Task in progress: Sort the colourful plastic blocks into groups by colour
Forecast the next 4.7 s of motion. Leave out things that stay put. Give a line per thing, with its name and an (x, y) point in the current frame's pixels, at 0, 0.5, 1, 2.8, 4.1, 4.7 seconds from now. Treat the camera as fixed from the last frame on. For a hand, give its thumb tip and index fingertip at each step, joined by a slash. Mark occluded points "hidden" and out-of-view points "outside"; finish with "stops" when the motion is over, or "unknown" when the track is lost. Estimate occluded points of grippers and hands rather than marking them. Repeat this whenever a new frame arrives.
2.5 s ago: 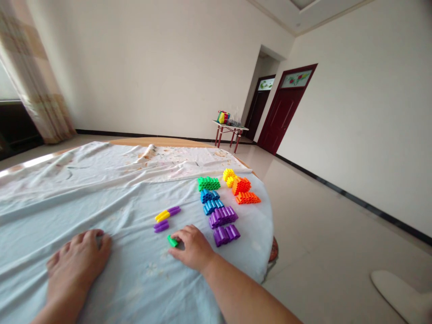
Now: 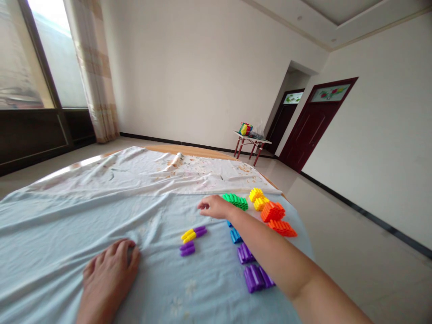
small yellow block: (188, 237) (188, 235) (199, 255) (269, 187) hidden hidden
right hand: (203, 211)/(199, 209) (189, 243)/(184, 232) (190, 268)/(197, 255) (270, 192)/(266, 183) (245, 197)/(239, 192) (198, 236)/(203, 230)

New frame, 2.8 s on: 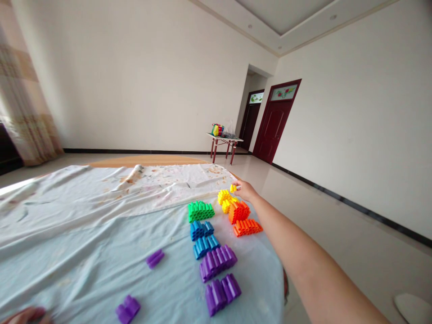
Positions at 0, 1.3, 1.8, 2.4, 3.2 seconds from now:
small purple block: (155, 258) (155, 258) (156, 258) (155, 299) (233, 268)
right hand: (235, 193)/(231, 184) (206, 206)/(200, 202) (150, 268)/(158, 258) (154, 310)/(147, 296) (240, 279)/(227, 257)

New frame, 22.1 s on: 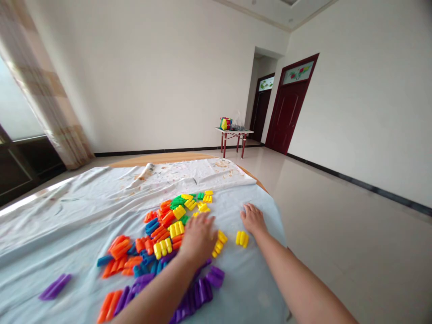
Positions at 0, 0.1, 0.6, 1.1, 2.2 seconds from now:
pile of colourful plastic blocks: (164, 249) (165, 250) (146, 253) (92, 273) (119, 231)
left hand: (234, 238)/(230, 222) (246, 240)/(242, 225) (168, 238)/(171, 230) (204, 297)/(208, 265) (215, 202)/(215, 194)
right hand: (243, 212)/(244, 206) (243, 212)/(245, 206) (243, 213)/(245, 207) (244, 213)/(246, 207) (228, 204)/(230, 197)

